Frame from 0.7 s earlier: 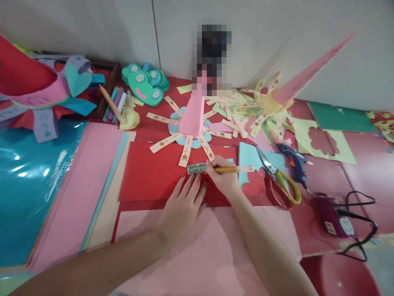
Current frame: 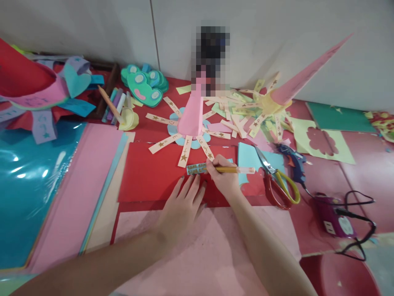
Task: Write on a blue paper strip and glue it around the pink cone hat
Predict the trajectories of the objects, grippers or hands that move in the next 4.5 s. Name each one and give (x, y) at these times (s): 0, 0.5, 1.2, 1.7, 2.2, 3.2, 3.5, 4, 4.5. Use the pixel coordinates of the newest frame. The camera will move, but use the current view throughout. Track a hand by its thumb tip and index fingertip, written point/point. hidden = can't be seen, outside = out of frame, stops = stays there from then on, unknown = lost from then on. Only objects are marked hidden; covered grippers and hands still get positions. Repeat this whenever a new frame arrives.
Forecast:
right hand: (207, 160)/(216, 172) (208, 161)/(217, 172) (211, 159)/(219, 171) (210, 161)/(219, 172) (211, 159)/(219, 170) (213, 158)/(221, 170) stops

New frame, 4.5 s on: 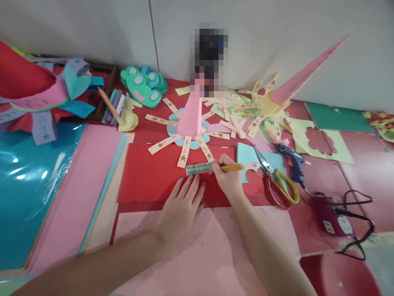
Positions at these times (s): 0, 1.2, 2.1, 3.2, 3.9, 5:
light blue paper strip: (209, 167) (209, 167) (203, 166) stops
yellow marker pen: (234, 167) (251, 165) (244, 168) (245, 168) (237, 171) (230, 168)
right hand: (214, 160)/(223, 171) (231, 158)/(237, 152) (226, 162)/(234, 156) (228, 157)/(235, 154) (211, 158)/(208, 166) (207, 159)/(216, 171)

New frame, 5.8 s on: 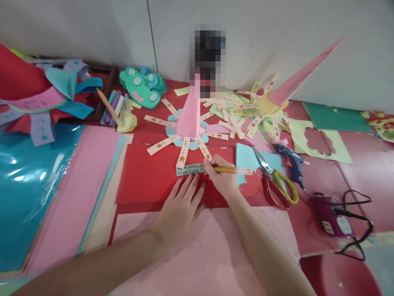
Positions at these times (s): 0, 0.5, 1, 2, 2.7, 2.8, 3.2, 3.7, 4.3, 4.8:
yellow marker pen: (227, 170) (229, 170) (231, 168) (233, 169) (236, 168) (235, 168) (231, 172) stops
right hand: (206, 160)/(215, 172) (205, 162)/(216, 173) (208, 160)/(216, 172) (211, 159)/(219, 171) (213, 156)/(220, 170) (212, 156)/(220, 170) (208, 159)/(214, 173) stops

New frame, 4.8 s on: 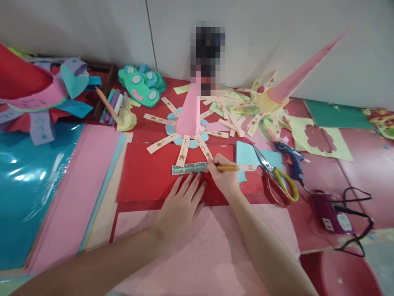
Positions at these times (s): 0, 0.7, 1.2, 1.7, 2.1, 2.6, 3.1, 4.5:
yellow marker pen: (231, 168) (232, 167) (232, 167) (231, 167) (231, 166) (256, 161) (244, 165) (237, 170)
right hand: (209, 159)/(218, 171) (211, 157)/(218, 169) (211, 158)/(219, 169) (210, 159)/(220, 170) (211, 161)/(220, 170) (237, 144)/(235, 150) (228, 149)/(226, 150) (216, 159)/(220, 155)

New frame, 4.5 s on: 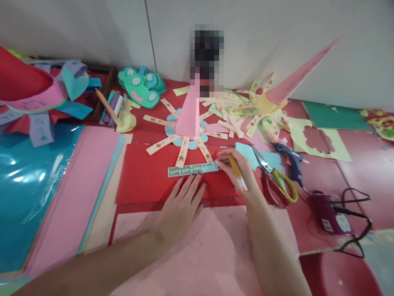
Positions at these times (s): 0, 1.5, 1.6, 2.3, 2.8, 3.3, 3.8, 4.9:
right hand: (215, 160)/(220, 156) (216, 156)/(211, 166) (212, 157)/(211, 166) (208, 160)/(217, 173) (208, 162)/(218, 173) (211, 160)/(220, 172) stops

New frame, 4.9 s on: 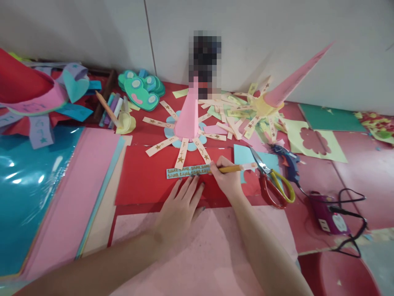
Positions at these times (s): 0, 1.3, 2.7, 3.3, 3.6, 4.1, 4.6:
yellow marker pen: (233, 168) (237, 168) (235, 166) (272, 170) (255, 167) (242, 152) (265, 141)
right hand: (212, 161)/(222, 172) (215, 159)/(225, 170) (216, 163)/(224, 172) (245, 151)/(247, 165) (239, 148)/(239, 150) (247, 148)/(247, 139) (253, 145)/(265, 136)

